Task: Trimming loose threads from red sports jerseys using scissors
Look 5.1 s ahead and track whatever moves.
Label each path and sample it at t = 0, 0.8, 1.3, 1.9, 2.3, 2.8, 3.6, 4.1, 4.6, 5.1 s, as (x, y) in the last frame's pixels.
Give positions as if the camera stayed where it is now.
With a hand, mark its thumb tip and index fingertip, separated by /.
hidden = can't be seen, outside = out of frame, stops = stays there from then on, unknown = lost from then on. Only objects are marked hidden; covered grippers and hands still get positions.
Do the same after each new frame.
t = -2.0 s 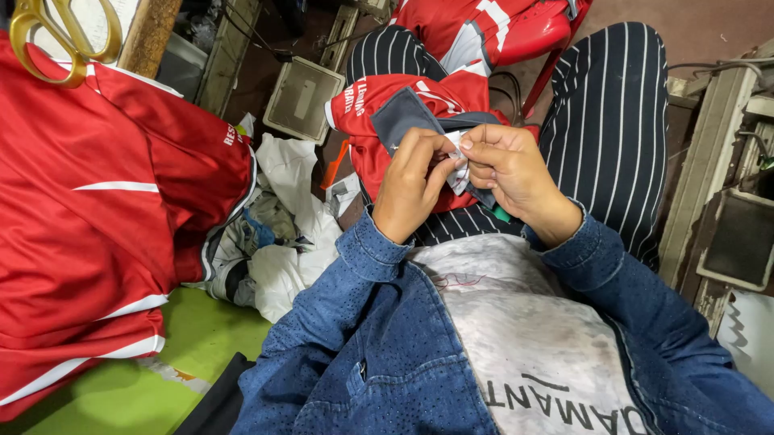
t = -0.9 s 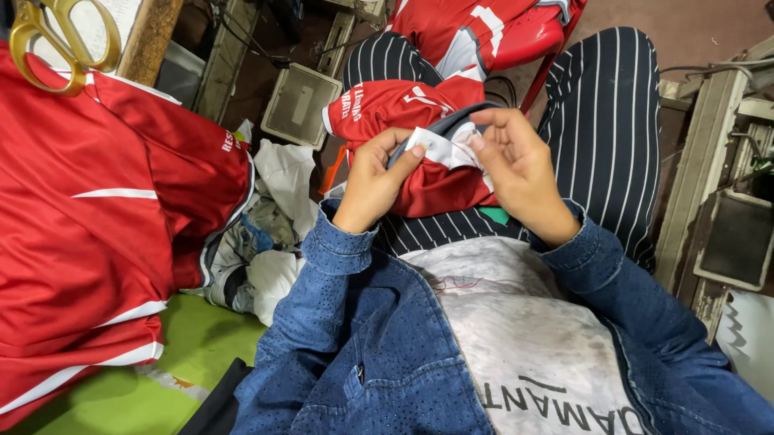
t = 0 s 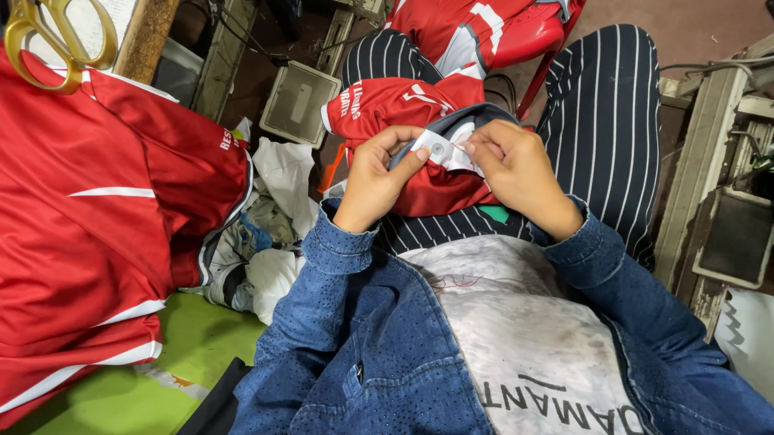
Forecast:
red jersey with grey collar: (417, 129) (418, 131) (430, 135) (432, 135) (434, 136) (431, 135) (423, 147) stops
left hand: (428, 150)/(428, 129) (443, 165)/(443, 143) (448, 174)/(440, 151) (451, 170)/(444, 154) (449, 167)/(443, 151) (445, 167)/(439, 150) (418, 153)/(414, 140) stops

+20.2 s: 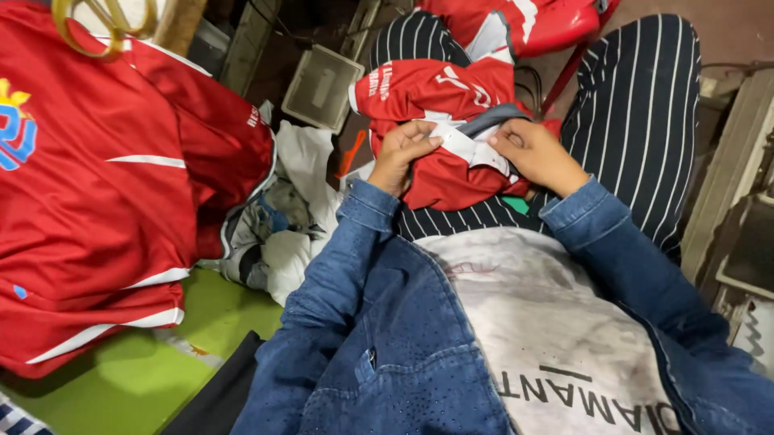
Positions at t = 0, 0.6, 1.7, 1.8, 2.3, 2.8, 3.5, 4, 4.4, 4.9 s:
left hand: (438, 139)/(438, 126) (462, 142)/(459, 125) (461, 157)/(462, 145) (461, 158)/(462, 147) (461, 165)/(463, 149) (435, 161)/(435, 149) (437, 156)/(424, 135) (444, 159)/(427, 144) (407, 138)/(390, 126) (445, 148)/(439, 135)
right hand: (493, 145)/(495, 141) (509, 135)/(495, 124) (500, 156)/(486, 150) (497, 158)/(485, 153) (482, 160)/(471, 158) (443, 163)/(438, 166) (464, 151)/(459, 146) (477, 198)/(469, 197) unknown

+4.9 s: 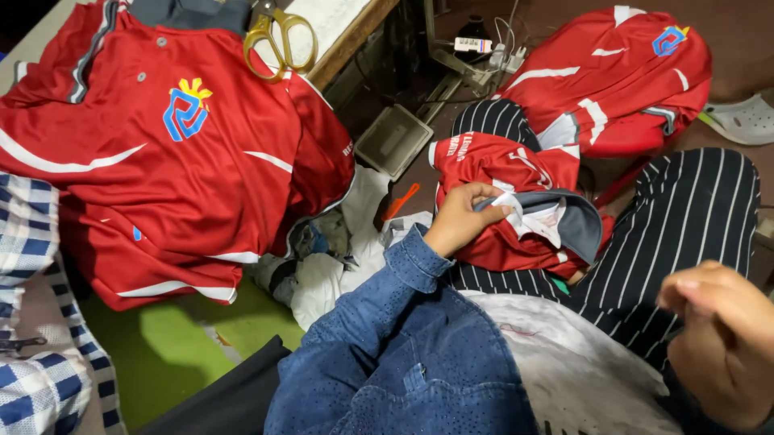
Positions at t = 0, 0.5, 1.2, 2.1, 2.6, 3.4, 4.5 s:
left hand: (510, 210)/(506, 198) (501, 197)/(504, 191) (510, 200)/(512, 193) (518, 218)/(526, 210) (534, 238)/(548, 241) (498, 198)/(500, 187) (501, 201)/(495, 198)
right hand: (699, 283)/(678, 285) (579, 226)/(569, 218) (557, 228)/(550, 226) (541, 219)/(550, 208) (587, 192)/(578, 193) outside (547, 218)/(549, 206)

